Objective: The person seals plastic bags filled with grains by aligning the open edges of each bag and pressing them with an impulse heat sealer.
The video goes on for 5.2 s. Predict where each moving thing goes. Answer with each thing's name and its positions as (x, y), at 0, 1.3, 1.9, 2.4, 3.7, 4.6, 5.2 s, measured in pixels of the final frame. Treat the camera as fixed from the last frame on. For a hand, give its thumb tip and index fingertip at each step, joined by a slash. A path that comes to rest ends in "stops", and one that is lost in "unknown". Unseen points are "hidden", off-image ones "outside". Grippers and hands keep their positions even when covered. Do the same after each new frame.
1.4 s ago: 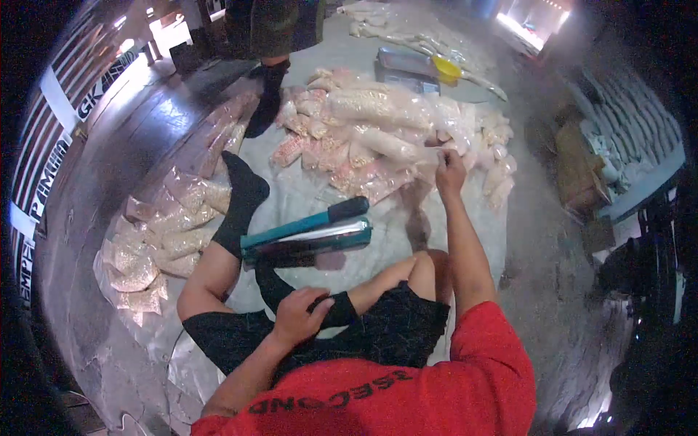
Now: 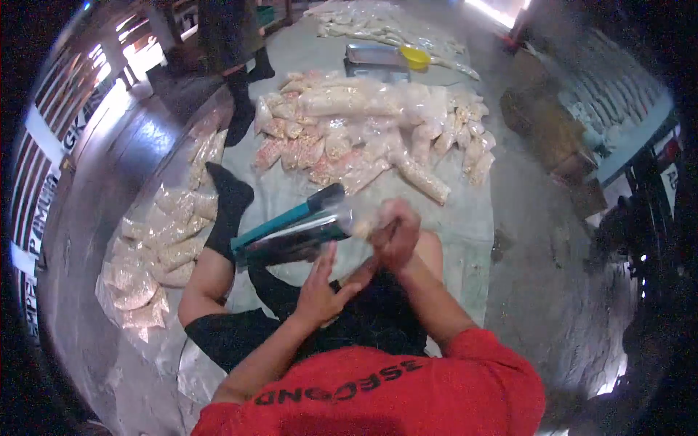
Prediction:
clear plastic bag of grains: (369, 223) (305, 308) (314, 304) (308, 299) (307, 299) (315, 286) (316, 285)
left hand: (351, 281)/(339, 262) (281, 286)/(283, 283) (290, 279)/(291, 276) (274, 254)/(278, 256) (274, 259)/(274, 258) (289, 239)/(295, 237) (291, 241)/(298, 238)
right hand: (377, 216)/(379, 211) (314, 277)/(316, 277) (317, 267)/(329, 267) (315, 239)/(317, 240) (313, 245)/(313, 244) (313, 224)/(315, 223) (315, 222)/(322, 222)

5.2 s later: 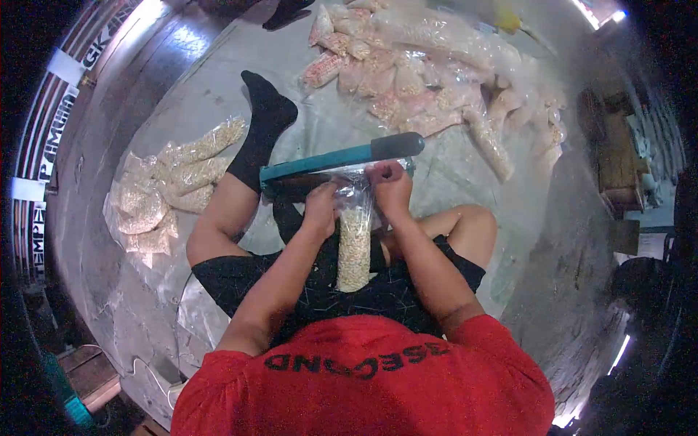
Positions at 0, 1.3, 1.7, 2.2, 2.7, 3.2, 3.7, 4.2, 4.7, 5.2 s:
teal impulse heat sealer: (339, 168) (324, 172) (328, 173) (324, 176) (325, 176) (339, 169) stops
clear plastic bag of grains: (354, 242) (364, 247) (360, 249) (361, 248) (360, 239) (355, 238) (352, 227) (213, 188) (197, 153) (197, 153)
clear plastic bag of grains: (490, 146) (490, 146) (490, 146) (490, 146) (490, 146) (490, 146) (490, 146) (475, 124) (508, 156) (378, 270)
left hand: (336, 183)/(345, 182) (336, 185)/(344, 184) (333, 182)/(342, 180) (336, 190)/(344, 190) (346, 231)/(324, 214) (366, 250)/(319, 215) (364, 258)/(331, 220) (194, 165)/(172, 163) (383, 242)/(373, 210) (359, 297)/(350, 263)
right hand: (371, 168)/(379, 170) (369, 135)/(379, 135) (370, 137)/(380, 135) (366, 138)/(380, 136) (367, 141)/(384, 142) (423, 142)/(438, 119) (417, 215)/(431, 201) (478, 115)/(483, 111) (527, 171)/(529, 167) (362, 278)/(369, 266)

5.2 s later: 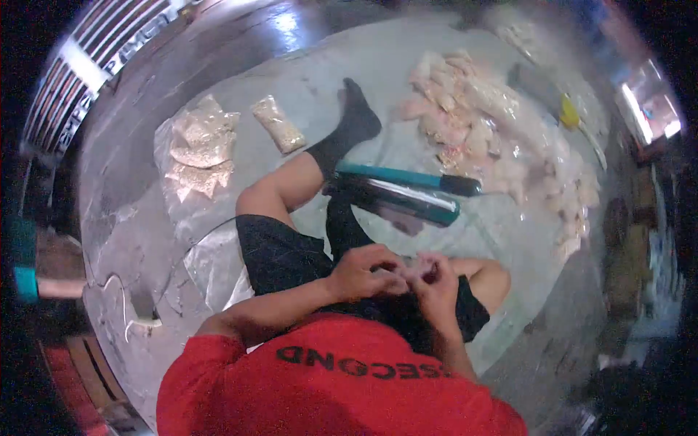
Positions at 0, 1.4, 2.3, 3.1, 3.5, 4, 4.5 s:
clear plastic bag of grains: (412, 277) (395, 260) (397, 267) (390, 255) stops
left hand: (396, 288)/(398, 258) (398, 204)/(395, 207) (396, 213)/(393, 214) (394, 197)/(399, 200) (393, 196)/(398, 199) (392, 197)/(398, 201) (389, 200)/(396, 204)
right hand: (409, 269)/(417, 262) (433, 209)/(431, 211) (437, 224)/(433, 224) (426, 201)/(421, 206) (429, 199)/(427, 208) (465, 165)/(474, 162) (446, 187)/(447, 193)

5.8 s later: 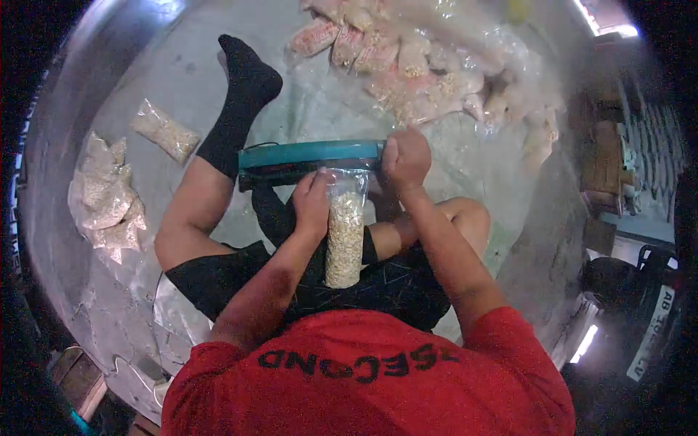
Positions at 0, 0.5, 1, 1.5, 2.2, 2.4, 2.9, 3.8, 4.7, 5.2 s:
teal impulse heat sealer: (320, 162) (324, 158) (331, 150) stops
clear plastic bag of grains: (345, 234) (338, 217) (336, 217) (245, 199) (123, 138) stops
clear plastic bag of grains: hidden hidden hidden hidden (515, 100) (538, 200) (364, 309) (356, 279) (354, 286) (359, 282)
left hand: (323, 173)/(334, 175) (330, 174)/(339, 180) (334, 180)/(343, 183) (196, 213)/(210, 206) (270, 200)/(262, 186) (409, 264)/(413, 247) (351, 294)/(346, 288) (327, 229)/(331, 223) (344, 242)/(336, 238) (339, 226)/(335, 223)
right hand: (392, 140)/(393, 139) (400, 142)/(406, 147) (396, 237)/(406, 219) (432, 160)/(438, 153) (534, 115)/(537, 109) (557, 200)/(555, 197) (386, 287)/(384, 278) (387, 225)/(383, 216) (389, 231)/(384, 224) (404, 212)/(392, 203)

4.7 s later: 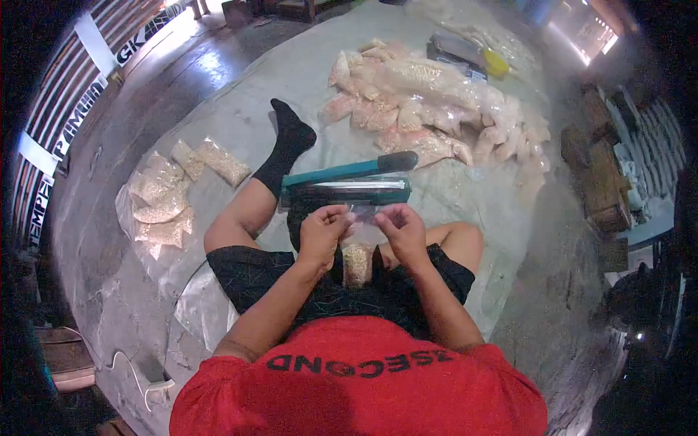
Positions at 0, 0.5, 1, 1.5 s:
left hand: (350, 214)/(346, 213) (347, 199)/(344, 200) (347, 194)/(346, 194) (351, 203)/(350, 202)
right hand: (383, 212)/(381, 211) (388, 189)/(381, 187) (381, 195)/(376, 199) (388, 198)/(384, 200)

